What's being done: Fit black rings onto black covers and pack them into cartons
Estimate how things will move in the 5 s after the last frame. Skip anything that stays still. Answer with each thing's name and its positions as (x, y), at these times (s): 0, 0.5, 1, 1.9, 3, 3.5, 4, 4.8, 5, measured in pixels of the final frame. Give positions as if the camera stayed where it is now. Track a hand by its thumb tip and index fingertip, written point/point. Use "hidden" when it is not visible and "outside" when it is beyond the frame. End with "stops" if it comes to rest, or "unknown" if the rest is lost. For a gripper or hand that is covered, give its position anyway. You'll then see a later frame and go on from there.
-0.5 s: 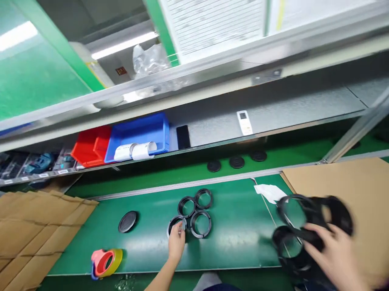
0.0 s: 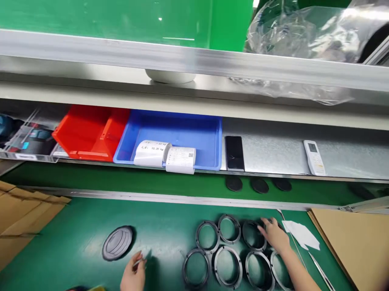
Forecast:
black round vent cover: (234, 184) (226, 183) (228, 239) outside (292, 274) (296, 277) stops
black round vent cover: (260, 185) (260, 185) (260, 185) (260, 185) (260, 185) (260, 185) (245, 186) outside outside
bunch of black plastic rings: (267, 252) (267, 239) stops
right hand: (259, 226)/(258, 219) (222, 181)/(222, 185) (245, 273)/(237, 268) outside (295, 277)/(301, 253) (273, 213)/(274, 206) (248, 188)/(251, 194) outside/(293, 283) outside

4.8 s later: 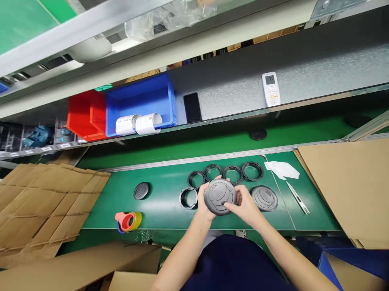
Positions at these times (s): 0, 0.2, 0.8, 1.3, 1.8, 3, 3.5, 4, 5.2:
black round vent cover: (220, 196) (230, 210) (237, 225) (240, 227) (234, 219) (231, 200) stops
black round vent cover: (258, 134) (258, 134) (258, 134) (258, 134) (258, 134) (258, 134) (258, 134) (224, 141) (234, 212)
left hand: (210, 182)/(221, 178) (217, 187)/(232, 187) (213, 216)/(233, 202) (224, 207)/(241, 203) (216, 199)/(238, 197) (200, 216)/(203, 215) (188, 202)/(191, 203) unknown
right hand: (227, 201)/(233, 191) (241, 205)/(234, 197) (244, 231)/(240, 210) (249, 224)/(236, 215) (256, 216)/(237, 209) (223, 202)/(229, 185) (244, 140)/(244, 141) (226, 141)/(230, 146) (243, 205)/(233, 205)

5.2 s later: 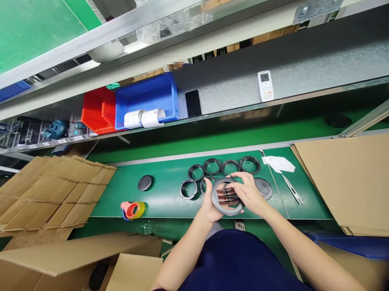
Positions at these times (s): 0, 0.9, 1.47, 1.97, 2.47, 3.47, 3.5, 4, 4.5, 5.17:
black round vent cover: (145, 183) (145, 183) (145, 183) (145, 183) (158, 174) (212, 187) (213, 188) (218, 193) (227, 171) (228, 165)
black round vent cover: (228, 196) (227, 201) (252, 166) (252, 164) stops
left hand: (207, 178)/(231, 178) (217, 182)/(233, 189) (199, 189)/(207, 192) (152, 186)/(155, 187) (154, 175)/(152, 178) (191, 182)/(214, 178) (192, 182)/(215, 179) (197, 187)/(220, 185) (199, 189)/(211, 190) (227, 201)/(224, 190)
right hand: (234, 187)/(226, 188) (230, 215)/(224, 181) (243, 162)/(250, 151) unknown

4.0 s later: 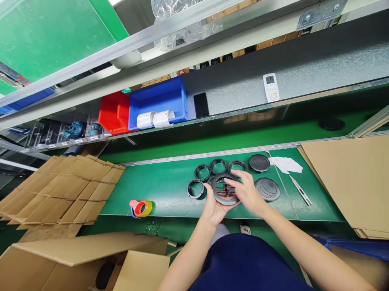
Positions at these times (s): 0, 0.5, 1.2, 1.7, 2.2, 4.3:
black round vent cover: (226, 189) (234, 170) (233, 164) (209, 193) (171, 236) hidden
black round vent cover: (236, 192) (236, 192) (236, 192) (186, 243) outside hidden
left hand: (206, 183)/(228, 181) (207, 186)/(218, 189) (234, 199)/(231, 189) unknown
right hand: (234, 191)/(224, 183) (226, 182)/(232, 164) (227, 167)/(230, 157) unknown

